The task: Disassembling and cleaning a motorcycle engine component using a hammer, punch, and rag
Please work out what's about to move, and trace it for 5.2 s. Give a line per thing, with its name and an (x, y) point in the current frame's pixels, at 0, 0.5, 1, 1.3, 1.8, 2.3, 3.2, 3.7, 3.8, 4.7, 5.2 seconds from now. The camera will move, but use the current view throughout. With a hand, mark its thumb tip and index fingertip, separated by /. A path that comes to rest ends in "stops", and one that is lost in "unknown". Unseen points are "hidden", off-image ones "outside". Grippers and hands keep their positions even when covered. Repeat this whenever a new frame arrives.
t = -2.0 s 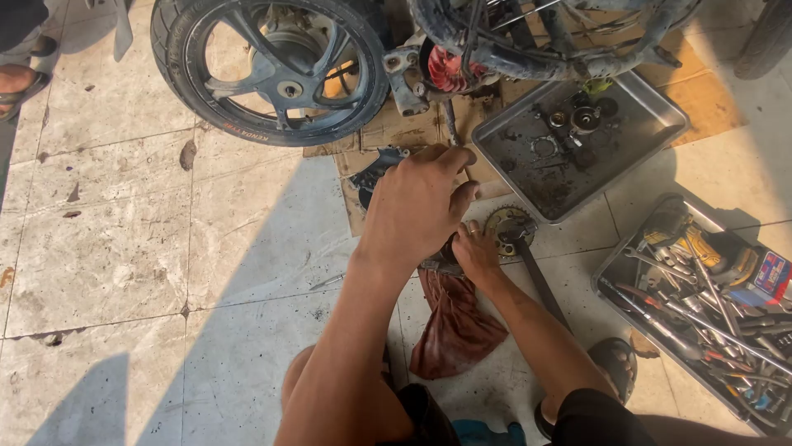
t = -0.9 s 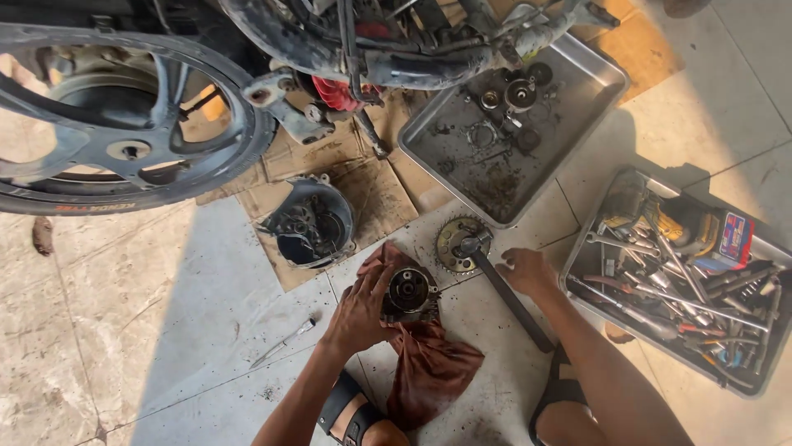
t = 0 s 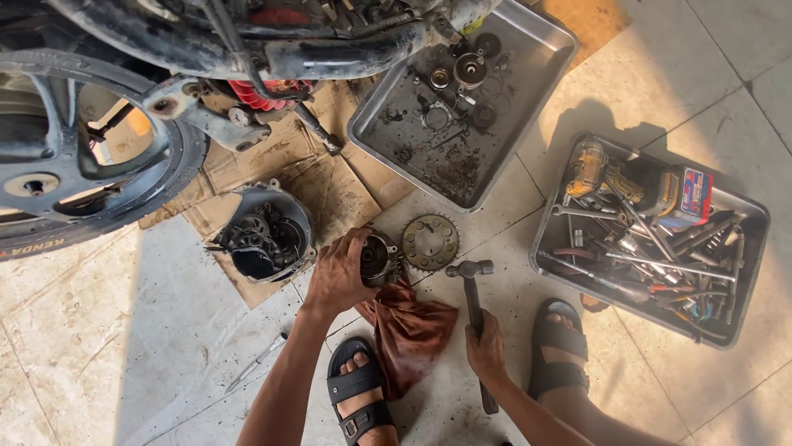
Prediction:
brass-colored toothed sprocket: (429, 242) (422, 248) (414, 246) (414, 252) (381, 319) (367, 313) (368, 295) (367, 280) (369, 281) (365, 267) (367, 263)
ball-peen hammer: (476, 320) (502, 340) stops
dark metal engine cylinder head: (375, 260) (364, 264) (355, 283) stops
left hand: (378, 290)/(366, 229) (401, 293)/(388, 266) (426, 332)/(430, 315) (379, 322)/(380, 308) (394, 325)/(394, 262) (395, 305)/(388, 279) (403, 246)/(404, 247) (335, 243)/(329, 234) (365, 227)/(359, 223) (386, 239)/(386, 226) (383, 241)/(381, 228)
right hand: (469, 327)/(479, 310) (434, 248)/(441, 220) (429, 239)/(424, 223) (441, 241)/(437, 231) (442, 267)/(436, 270) (399, 268)/(390, 273) (406, 252)/(398, 245) (417, 257)/(410, 256) (420, 260)/(409, 259) (413, 266)/(401, 261) (415, 261)/(402, 256)

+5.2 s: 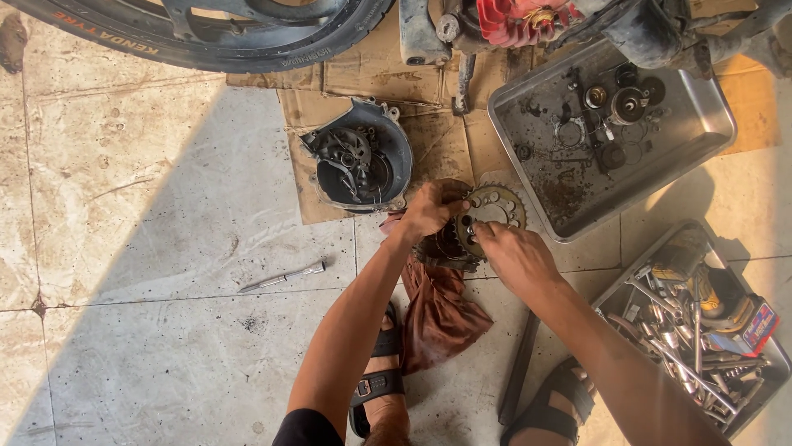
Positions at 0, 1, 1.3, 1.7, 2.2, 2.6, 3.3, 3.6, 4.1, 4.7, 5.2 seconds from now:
brass-colored toothed sprocket: (491, 218) (489, 206) (489, 208) (488, 209) (487, 206) (488, 206) (487, 209) (486, 208) (487, 207) (491, 209) (485, 203)
left hand: (471, 204)/(469, 190) (469, 195)/(465, 184) (467, 195)/(463, 183) (468, 192)/(465, 182) (465, 194)/(462, 181) (470, 193)/(467, 182) (465, 196)/(463, 184) (465, 196)/(462, 183) (466, 194)/(463, 182) (471, 194)/(468, 182) (446, 192)/(448, 184)
right hand: (494, 238)/(481, 228) (476, 229)/(487, 235) (482, 227)/(485, 227) (472, 226)/(481, 230) (480, 217)/(477, 216) (479, 225)/(482, 222) (474, 231)/(483, 229) (472, 228)/(483, 230) (469, 224)/(479, 231) (468, 232)/(476, 219) (474, 221)/(475, 203)

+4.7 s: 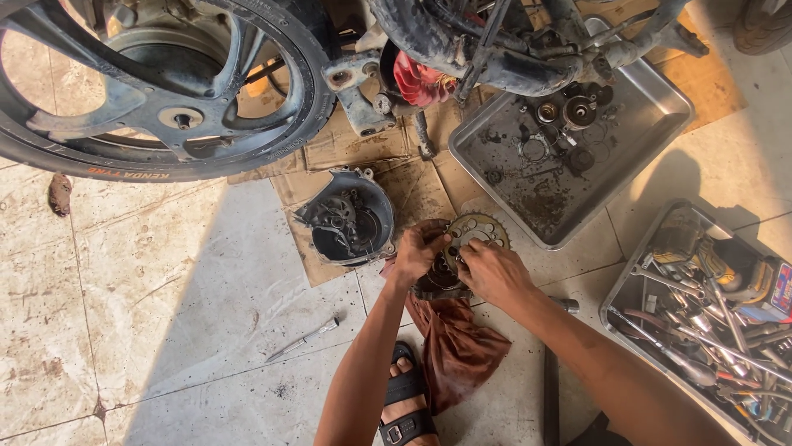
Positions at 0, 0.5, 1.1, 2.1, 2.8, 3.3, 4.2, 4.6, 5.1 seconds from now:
brass-colored toothed sprocket: (476, 243) (470, 239) (460, 239) (471, 246) (461, 250) stops
silver combination wrench: hidden hidden hidden hidden hidden (488, 261) (457, 262) (468, 309) (498, 227)
left hand: (452, 234)/(449, 224) (433, 237)/(433, 229) (427, 240)/(424, 229) (441, 242)/(437, 230) (438, 242)/(431, 231) (441, 243)/(438, 232) stops
right hand: (463, 268)/(468, 255) (461, 259)/(458, 242) (467, 267)/(460, 271) (449, 273)/(459, 265) (633, 291)/(635, 277) (490, 264)/(484, 262) (461, 256)/(466, 271) (468, 256)/(463, 275) (460, 259)/(459, 253)

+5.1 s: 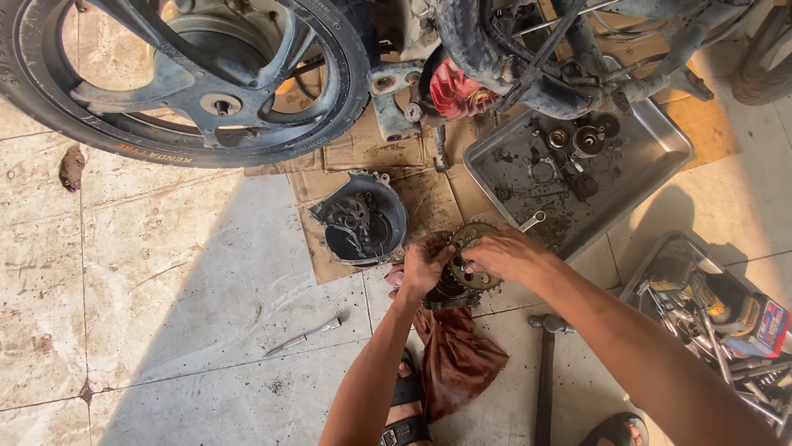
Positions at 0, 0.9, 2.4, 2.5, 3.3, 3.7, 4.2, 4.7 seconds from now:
brass-colored toothed sprocket: (476, 255) (476, 245) (458, 247) (459, 245) (465, 255) stops
silver combination wrench: (510, 237) (473, 264) (515, 241) (504, 227) (482, 272) (483, 282) (481, 280) (472, 316)
left hand: (456, 247)/(452, 237) (452, 245)/(447, 234) (456, 250)/(442, 238) (455, 251)/(438, 241) (456, 265)/(450, 244) (455, 265)/(449, 247) (449, 251)/(441, 246) (447, 254)/(435, 250)
right hand: (471, 264)/(469, 259) (474, 258)/(481, 277) (472, 267)/(474, 269) (475, 270)/(477, 265) (483, 265)/(487, 280) (487, 273)/(487, 297) (484, 272)/(476, 276) (492, 276)/(474, 285)

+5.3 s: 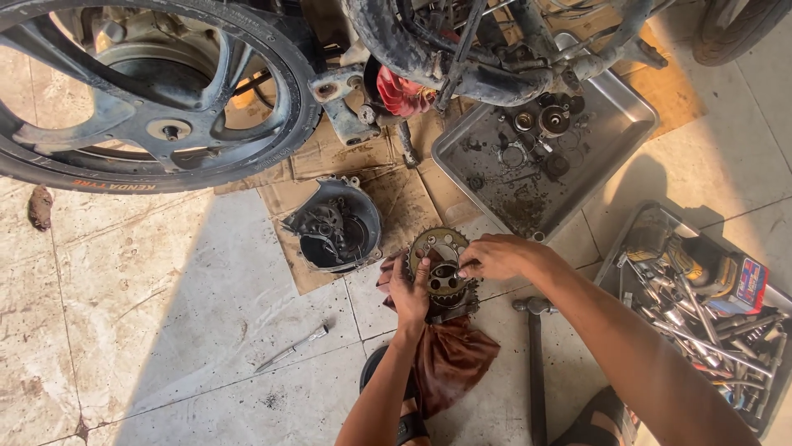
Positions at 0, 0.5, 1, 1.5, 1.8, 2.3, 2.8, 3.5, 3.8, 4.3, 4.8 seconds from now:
brass-colored toothed sprocket: (441, 260) (438, 260) (439, 262) (442, 260) (442, 262) (453, 263) (443, 259) (469, 249) (472, 242) (482, 248) (482, 248)
reddish-brown rag: (450, 361) (450, 361) (450, 361) (450, 361) (450, 361) (450, 361) (454, 347) (422, 378) (342, 401) (416, 339) (405, 287)
dark metal engine cylinder head: (449, 299) (449, 299) (449, 299) (449, 299) (449, 299) (449, 299) (429, 295) (443, 285) (443, 277) (457, 285) (457, 285)
silver combination wrench: (497, 254) (475, 223) (491, 230) (500, 293) (488, 293) (505, 324) (505, 329) (505, 335) stops
left hand: (430, 256)/(416, 251) (427, 255)/(412, 250) (428, 257)/(417, 257) (426, 255)/(414, 252) (425, 259)/(412, 256) (343, 271)/(383, 261) (447, 363)/(446, 355) (382, 403)/(403, 376) (286, 369)/(332, 348) (334, 304)/(375, 228) (294, 299)/(333, 222)
right hand: (464, 267)/(475, 276) (462, 274)/(469, 263) (464, 275)/(468, 268) (464, 265)/(473, 292) (480, 289)/(490, 307) (514, 325)/(517, 325) (437, 301)/(443, 278) (446, 286)/(462, 266) (447, 275)/(466, 267) (342, 314)/(340, 274) (356, 251)/(360, 235)

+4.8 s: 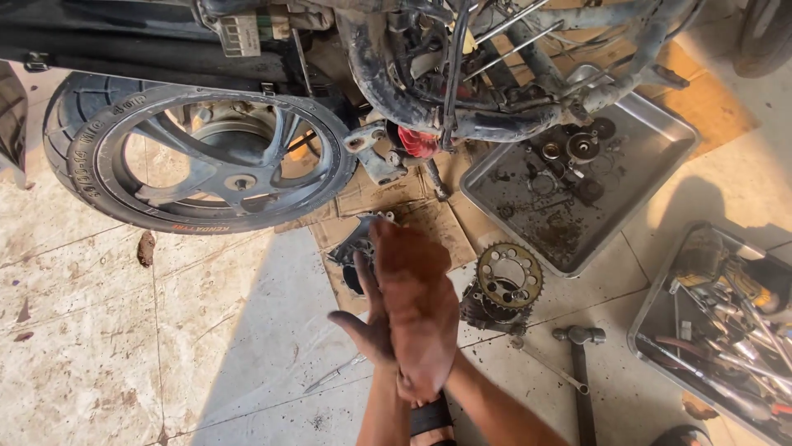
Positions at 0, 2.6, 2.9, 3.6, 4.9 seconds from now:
brass-colored toothed sprocket: (509, 275) (509, 275) (509, 275) (481, 288) (465, 301)
reddish-brown rag: (417, 310) hidden (388, 307) (447, 292) (428, 291)
right hand: (385, 282)/(390, 268) outside (768, 391)/(759, 383) outside (496, 324)/(493, 307)

